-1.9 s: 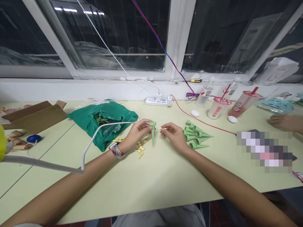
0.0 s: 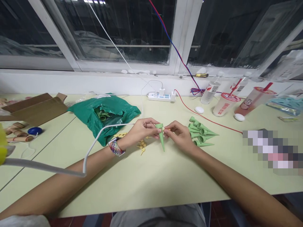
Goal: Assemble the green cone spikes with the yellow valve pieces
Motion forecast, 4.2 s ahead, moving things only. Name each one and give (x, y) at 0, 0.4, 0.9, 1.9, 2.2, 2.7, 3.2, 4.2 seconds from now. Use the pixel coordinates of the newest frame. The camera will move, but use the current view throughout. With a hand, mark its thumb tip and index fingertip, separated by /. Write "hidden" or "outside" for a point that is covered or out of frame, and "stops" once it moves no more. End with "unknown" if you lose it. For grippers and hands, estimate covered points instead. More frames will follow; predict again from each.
right hand: (165, 131)/(166, 131) (166, 126)/(167, 125) (165, 130)/(166, 129) (165, 129)/(166, 128) (164, 132)/(166, 131) (165, 128)/(166, 125) stops

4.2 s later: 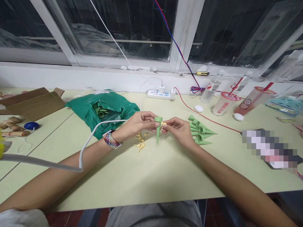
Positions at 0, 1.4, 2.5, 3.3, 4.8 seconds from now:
green cone spike: (158, 128) (148, 111) (152, 123) (155, 126) (156, 126)
yellow valve piece: (163, 125) (153, 108) (157, 121) (160, 124) (161, 126)
left hand: (160, 125)/(160, 122) (152, 108)/(151, 105) (159, 123)/(157, 117) (161, 127)/(159, 121) (162, 129)/(159, 123)
right hand: (162, 126)/(165, 125) (154, 141)/(147, 142) (166, 123)/(167, 123) (165, 127)/(162, 126) (167, 125)/(167, 133)

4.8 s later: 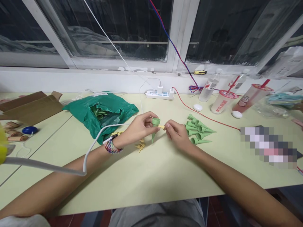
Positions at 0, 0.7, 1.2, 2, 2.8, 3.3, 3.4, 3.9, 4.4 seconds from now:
green cone spike: (155, 127) (159, 133) (160, 127) (162, 131) (162, 126) (161, 126) (160, 126) (164, 133) (163, 131)
left hand: (161, 129)/(158, 124) (164, 133)/(161, 130) (159, 131)/(159, 125) (162, 132)/(158, 128) (163, 130)/(159, 124) (164, 132)/(157, 127) (163, 132)/(157, 127) (166, 133)/(160, 129) (166, 133)/(158, 126)
right hand: (166, 125)/(166, 133) (163, 133)/(165, 137) (163, 129)/(166, 135) (163, 129)/(165, 135) (164, 121)/(167, 132) (163, 124)/(167, 134) (163, 123)/(167, 134) (164, 129)/(165, 133) (162, 126)/(165, 134)

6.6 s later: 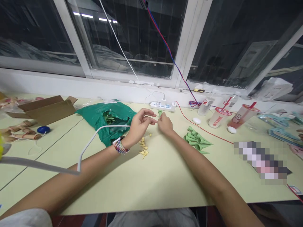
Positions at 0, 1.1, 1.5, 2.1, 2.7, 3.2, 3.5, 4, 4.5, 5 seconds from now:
green cone spike: (192, 130) (192, 130) (192, 130) (192, 130) (174, 122) (153, 114) (143, 106) (142, 114) (143, 113) (140, 110)
left hand: (153, 119)/(154, 114) (153, 123)/(155, 122) (151, 118)/(153, 116) (152, 117)/(152, 115) (161, 125)/(164, 118) (158, 118)/(158, 113) (149, 107)/(150, 103) (142, 106)/(148, 105) (144, 107)/(147, 105) (139, 104)/(142, 101)
right hand: (161, 120)/(160, 118) (161, 119)/(162, 119) (192, 130)/(193, 127) (199, 131)/(195, 128) (180, 118)/(176, 113) (161, 114)/(162, 110) (140, 141)/(137, 141) (134, 141)/(135, 141) (137, 140)/(134, 140) (137, 139)/(134, 141)

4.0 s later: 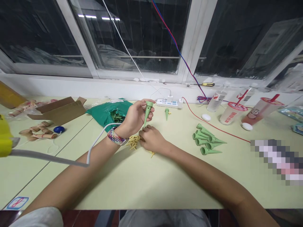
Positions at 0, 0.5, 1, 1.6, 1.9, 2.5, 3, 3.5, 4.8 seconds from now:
green cone spike: (148, 112) (149, 111) (146, 108) (152, 110) (166, 121) (172, 131) (173, 132) stops
yellow valve piece: hidden hidden hidden (159, 139) (175, 126) (172, 127) stops
left hand: (148, 104)/(154, 102) (150, 105)/(153, 102) (145, 102)/(148, 98) (151, 105)/(154, 100) (164, 114)/(166, 110) (169, 127)/(170, 120) (171, 129)/(169, 121) (171, 129)/(167, 123) (172, 130)/(167, 124)
right hand: (141, 140)/(142, 139) (144, 138)/(141, 138) (144, 137)/(141, 139) (158, 141)/(153, 139) (174, 126)/(177, 126) (173, 127)/(173, 126) (173, 127)/(175, 124) (174, 127)/(173, 124) (174, 129)/(173, 126)

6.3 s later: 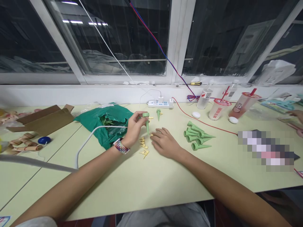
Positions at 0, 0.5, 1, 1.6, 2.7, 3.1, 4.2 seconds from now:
green cone spike: (147, 122) (151, 125) (154, 129) (157, 128) stops
yellow valve piece: (151, 118) (155, 123) (159, 127) (161, 128) stops
left hand: (149, 117)/(148, 114) (154, 122)/(153, 117) (157, 126)/(157, 121) (160, 128)/(159, 121) stops
right hand: (153, 143)/(150, 140) (163, 128)/(166, 127) (163, 128)/(165, 128) (163, 127)/(163, 128) (165, 124)/(163, 133) (164, 126)/(164, 130) (164, 126)/(165, 130)

